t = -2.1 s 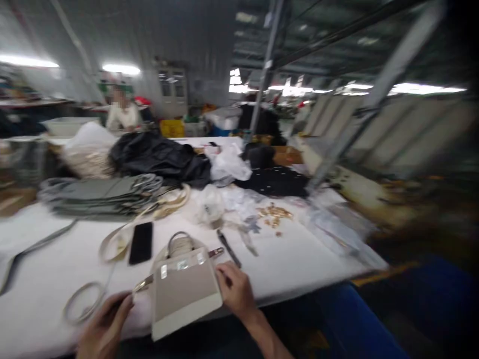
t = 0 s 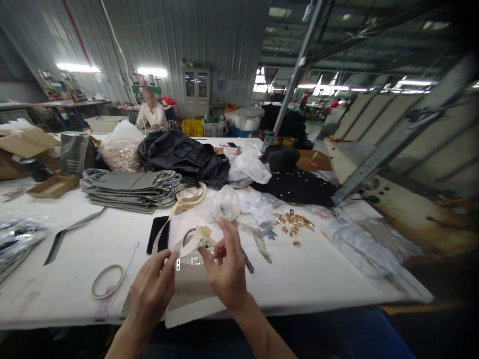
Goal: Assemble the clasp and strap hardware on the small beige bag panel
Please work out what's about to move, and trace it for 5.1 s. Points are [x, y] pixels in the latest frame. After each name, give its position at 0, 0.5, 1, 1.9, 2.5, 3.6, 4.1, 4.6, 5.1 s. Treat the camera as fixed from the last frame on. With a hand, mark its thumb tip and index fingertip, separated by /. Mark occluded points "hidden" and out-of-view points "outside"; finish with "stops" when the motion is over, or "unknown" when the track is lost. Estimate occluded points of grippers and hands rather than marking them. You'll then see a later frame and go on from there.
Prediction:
small beige and brown bag panel with handle: [192, 284] [192, 284] [192, 284] [192, 284] [192, 284] [182, 283] [181, 286] [179, 288] [182, 291]
long tape strip with yellow backing: [166, 223] [178, 237] [171, 248] [162, 241] [154, 240] [146, 242] [146, 241] [147, 236] [152, 237]
left hand: [168, 264]/[179, 253] [190, 280]/[191, 260] [174, 288]/[172, 275] [171, 277]/[174, 268] [181, 285]/[187, 287] [187, 258]/[182, 262] [187, 258]/[182, 262] [182, 263]/[178, 267] [180, 262]/[173, 272]
right hand: [206, 247]/[218, 222] [197, 263]/[191, 256] [181, 273]/[185, 266] [163, 286]/[158, 302] [187, 278]/[186, 280] [197, 258]/[200, 238] [198, 259]/[198, 245] [190, 262]/[188, 263] [191, 260]/[191, 266]

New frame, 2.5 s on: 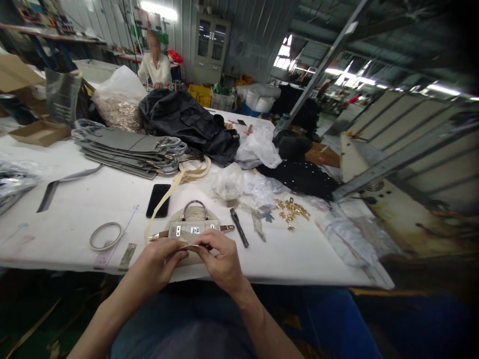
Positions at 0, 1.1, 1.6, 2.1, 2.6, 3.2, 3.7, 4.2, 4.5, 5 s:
small beige and brown bag panel with handle: [193, 239] [189, 252] [188, 254] [187, 254] [187, 258] [184, 252] [189, 247] [187, 249] [188, 243] [188, 243]
long tape strip with yellow backing: [159, 204] [148, 205] [148, 204] [149, 200] [155, 201] [151, 204] [154, 215] [157, 226] [153, 207] [147, 211]
left hand: [186, 250]/[191, 252] [189, 226]/[183, 229] [189, 227]/[183, 229] [183, 230]/[179, 233] [184, 229]/[177, 237] [171, 237]/[170, 242] unknown
right hand: [194, 245]/[192, 246] [199, 228]/[204, 210] [200, 229]/[202, 216] [192, 230]/[190, 231] [193, 229]/[192, 234] [184, 247]/[186, 230] [189, 248]/[189, 232] [188, 248]/[186, 232] [171, 257]/[178, 232] [166, 260]/[168, 258]

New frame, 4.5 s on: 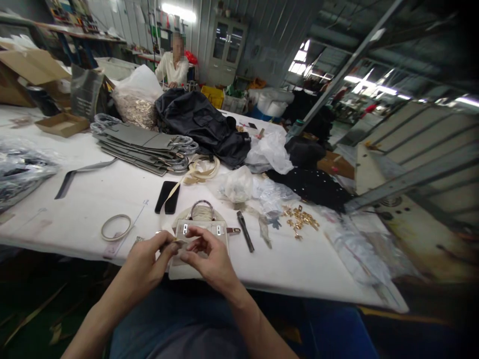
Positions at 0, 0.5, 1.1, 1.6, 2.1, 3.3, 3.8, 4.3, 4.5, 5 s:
small beige and brown bag panel with handle: [198, 244] [198, 244] [191, 250] [190, 248] [190, 249] [189, 250] [195, 248] [198, 254] [202, 249] [202, 249]
long tape strip with yellow backing: [165, 203] [159, 206] [177, 208] [177, 207] [178, 206] [179, 209] [183, 206] [163, 204] [163, 206] [181, 203]
left hand: [177, 243]/[175, 250] [177, 248]/[184, 247] [183, 241]/[176, 257] [182, 241]/[179, 249] [184, 240]/[181, 249] [183, 244]/[182, 255] [182, 254]/[175, 271] [163, 245]/[160, 253] [173, 244]/[177, 244] [207, 242]/[205, 238]
right hand: [181, 254]/[188, 230] [175, 256]/[177, 254] [189, 235]/[189, 239] [188, 225]/[188, 229] [187, 225]/[187, 227] [184, 233]/[181, 235] [184, 231]/[184, 237] [173, 262]/[182, 230] [183, 263]/[194, 232] [207, 249]/[208, 243]

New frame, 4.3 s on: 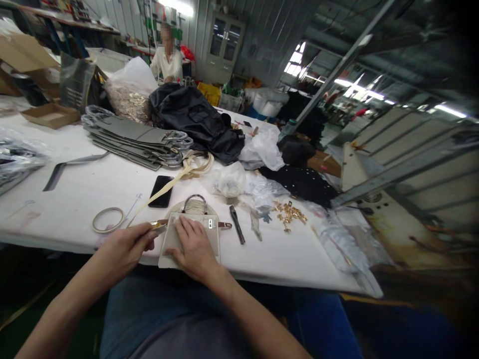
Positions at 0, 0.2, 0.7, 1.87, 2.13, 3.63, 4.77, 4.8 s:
long tape strip with yellow backing: [156, 195] [157, 197] [175, 194] [186, 208] [188, 203] [192, 200] stops
left hand: [156, 234]/[153, 242] [166, 233]/[170, 234] [200, 231]/[198, 227] [212, 237]/[207, 249] [215, 232]/[214, 248] [214, 233]/[213, 247] [213, 238]/[216, 251] [212, 237]/[215, 251]
right hand: [166, 251]/[176, 221] [176, 251]/[187, 222] [199, 237]/[201, 232] [216, 222]/[216, 226] [214, 220]/[215, 225] [210, 217]/[211, 216] [212, 227]/[208, 218] [212, 227]/[209, 218]

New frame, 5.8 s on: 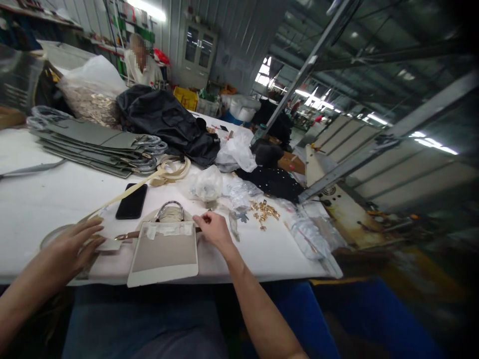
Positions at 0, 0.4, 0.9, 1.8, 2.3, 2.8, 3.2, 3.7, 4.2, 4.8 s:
small beige and brown bag panel with handle: [165, 251] [170, 248] [176, 247] [159, 257] [159, 255] [158, 255] [158, 253] [161, 252] [161, 251] [154, 252]
long tape strip with yellow backing: [116, 198] [97, 210] stops
thin roll of tape: [56, 237] [56, 237] [56, 237] [56, 237] [56, 237] [56, 237] [56, 237] [32, 256] [41, 282] [111, 264]
left hand: [106, 238]/[108, 231] [154, 244]/[151, 237] [155, 249]/[151, 233] [155, 234]/[139, 225] [139, 241]/[118, 237] [61, 241]/[69, 236] [23, 265]/[25, 255] [50, 252]/[49, 259] [8, 307]/[23, 305] [103, 292]/[110, 285]
right hand: [191, 219]/[195, 224] [185, 229]/[195, 237] [209, 218]/[210, 231] [161, 266]/[161, 258] [172, 255]/[170, 242] [156, 269]/[150, 267] [143, 277]/[137, 278] [142, 277]/[136, 280] [121, 280]/[117, 272] [128, 267]/[125, 245]

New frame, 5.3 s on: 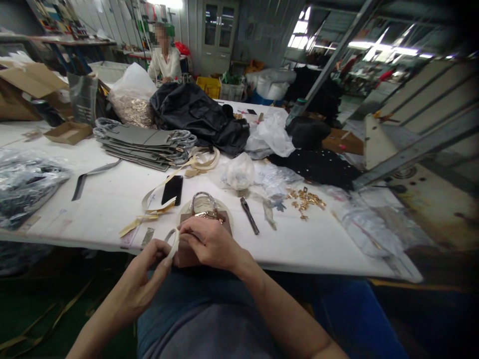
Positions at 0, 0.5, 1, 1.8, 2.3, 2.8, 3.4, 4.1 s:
thin roll of tape: [171, 244] [167, 243] [156, 252] [115, 241] [117, 223] [118, 210] stops
left hand: [172, 258]/[172, 256] [173, 244]/[173, 233] [167, 245]/[169, 246] [124, 234]/[123, 233] unknown
right hand: [183, 237]/[179, 238] [184, 237]/[179, 237] [181, 241]/[173, 243] [200, 230]/[194, 231] [212, 232]/[208, 222] [206, 230]/[202, 221] [207, 228]/[202, 221] [210, 226]/[205, 219]

